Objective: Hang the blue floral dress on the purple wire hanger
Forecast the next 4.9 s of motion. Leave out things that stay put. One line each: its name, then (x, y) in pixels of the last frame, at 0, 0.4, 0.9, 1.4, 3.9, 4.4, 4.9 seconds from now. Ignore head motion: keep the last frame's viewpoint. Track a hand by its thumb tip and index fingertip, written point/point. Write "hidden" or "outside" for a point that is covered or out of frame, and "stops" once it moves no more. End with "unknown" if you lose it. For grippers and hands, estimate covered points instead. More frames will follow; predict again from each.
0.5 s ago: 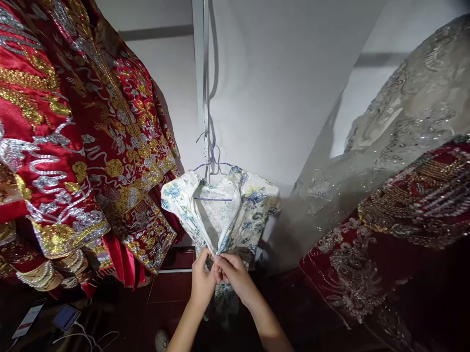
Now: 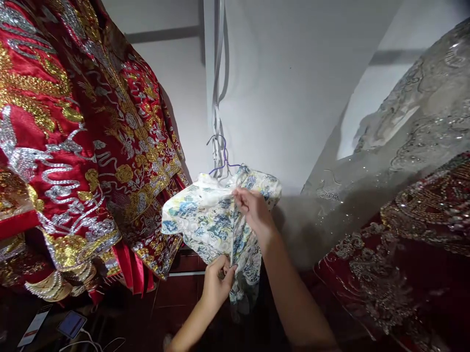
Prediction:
blue floral dress: (222, 223) (211, 216) (212, 217) (221, 231) (226, 235) (221, 224) (195, 268)
purple wire hanger: (226, 167) (226, 167) (226, 167) (226, 167) (221, 170) (209, 167) (198, 233)
left hand: (233, 266)/(227, 275) (217, 223)/(217, 211) (200, 176)/(201, 178) (171, 219)/(172, 222) (183, 181)/(178, 180) (211, 180)/(216, 169) (199, 230)/(204, 222)
right hand: (236, 190)/(233, 199) (221, 186)/(216, 197) (220, 194)/(217, 205) (227, 239)/(229, 253) (279, 184)/(265, 190) (272, 238)/(266, 227) (246, 216)/(240, 213)

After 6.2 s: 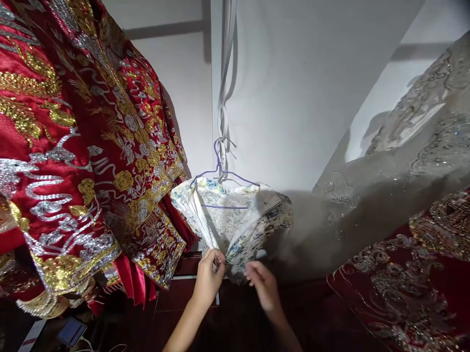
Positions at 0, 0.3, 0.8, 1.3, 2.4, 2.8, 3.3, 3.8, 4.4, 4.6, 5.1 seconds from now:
blue floral dress: (234, 227) (224, 231) (224, 234) (228, 224) (235, 234) (253, 239) (233, 234) (219, 239) (215, 291) (221, 295) (271, 309)
left hand: (222, 263)/(226, 266) (233, 269)/(228, 267) (241, 270)/(237, 279) (222, 207)/(220, 211) (233, 210)/(230, 213) (225, 213)/(222, 220) (198, 187)/(200, 187) (200, 183)/(200, 186) (223, 272)/(225, 272) (262, 315)/(258, 324) (237, 305)/(217, 310)
right hand: (250, 268)/(248, 268) (231, 269)/(227, 266) (240, 265)/(240, 271) (225, 262)/(229, 270) (232, 197)/(227, 200) (336, 189)/(330, 194) (267, 217)/(259, 213) (246, 235)/(240, 239) (228, 257)/(223, 281) (229, 263)/(235, 277) (275, 282)/(293, 278)

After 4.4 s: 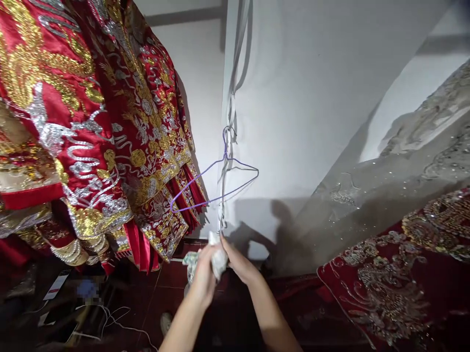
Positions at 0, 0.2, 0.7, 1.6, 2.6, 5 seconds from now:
blue floral dress: (209, 259) (214, 260) (255, 275) (209, 233) (222, 235) (227, 210)
purple wire hanger: (220, 181) (220, 181) (220, 181) (220, 181) (234, 175) (202, 163)
left hand: (218, 244)/(220, 246) (246, 277)/(242, 284) (226, 272)/(209, 275) (180, 213)/(186, 212) (192, 186)/(198, 180) (196, 161)/(192, 166)
right hand: (224, 234)/(218, 254) (224, 237)/(228, 250) (260, 250)/(277, 250) (247, 195)/(258, 206) (277, 200)/(285, 179) unknown

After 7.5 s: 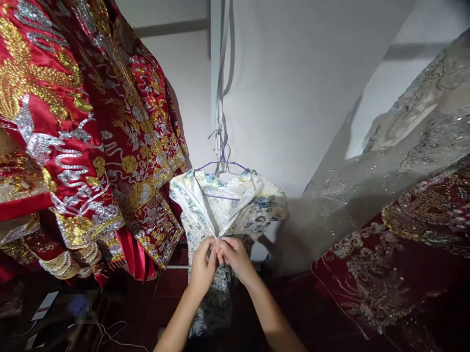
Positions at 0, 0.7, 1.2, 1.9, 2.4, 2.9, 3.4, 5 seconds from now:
blue floral dress: (220, 225) (215, 211) (215, 211) (239, 229) (231, 255) (204, 241) (208, 223) (227, 217)
purple wire hanger: (222, 176) (222, 176) (222, 176) (222, 176) (222, 176) (222, 176) (222, 176) (219, 166)
left hand: (216, 249)/(217, 250) (221, 239)/(222, 246) (210, 167)/(212, 168) (211, 216)/(209, 219) (229, 240)/(230, 235) (181, 235)/(170, 243) (191, 193)/(191, 195) (191, 176)/(192, 175)
right hand: (217, 241)/(218, 254) (233, 173)/(231, 180) (223, 189)/(220, 198) (245, 245)/(248, 258) (231, 230)/(233, 229) (227, 190)/(228, 192) (235, 202)/(236, 204) (284, 180)/(281, 178)

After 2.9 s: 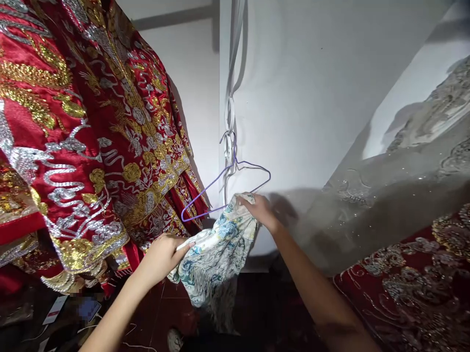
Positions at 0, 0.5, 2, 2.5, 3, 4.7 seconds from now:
blue floral dress: (217, 256) (221, 236) (241, 228) (236, 232) (260, 278) (238, 226)
purple wire hanger: (229, 186) (229, 186) (230, 170) (235, 172) (224, 192) (230, 181)
left hand: (192, 250)/(179, 260) (202, 203)/(201, 205) (200, 183)/(200, 181) (186, 182)/(187, 184) (241, 205)/(248, 201) (233, 248)/(234, 255)
right hand: (240, 197)/(240, 198) (249, 210)/(250, 213) (306, 186)/(301, 184) (306, 193)/(287, 196) (279, 306)/(273, 270) (307, 200)/(303, 197)

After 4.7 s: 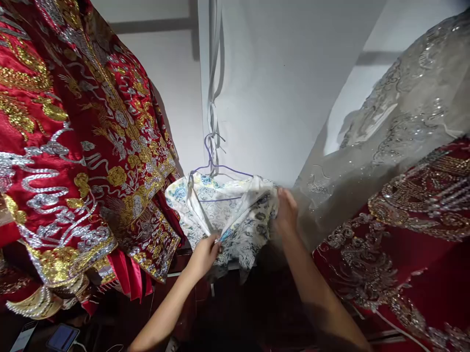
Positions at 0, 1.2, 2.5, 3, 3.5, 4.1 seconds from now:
blue floral dress: (226, 220) (219, 217) (237, 216) (228, 236) (196, 243) (222, 258)
left hand: (222, 241)/(224, 247) (211, 188)/(198, 178) (219, 223)/(213, 223) (189, 190)/(192, 191) (219, 245)/(221, 248) (204, 255)/(198, 260)
right hand: (282, 191)/(279, 189) (219, 237)/(227, 243) (294, 174)/(290, 181) (268, 221)/(263, 216) unknown

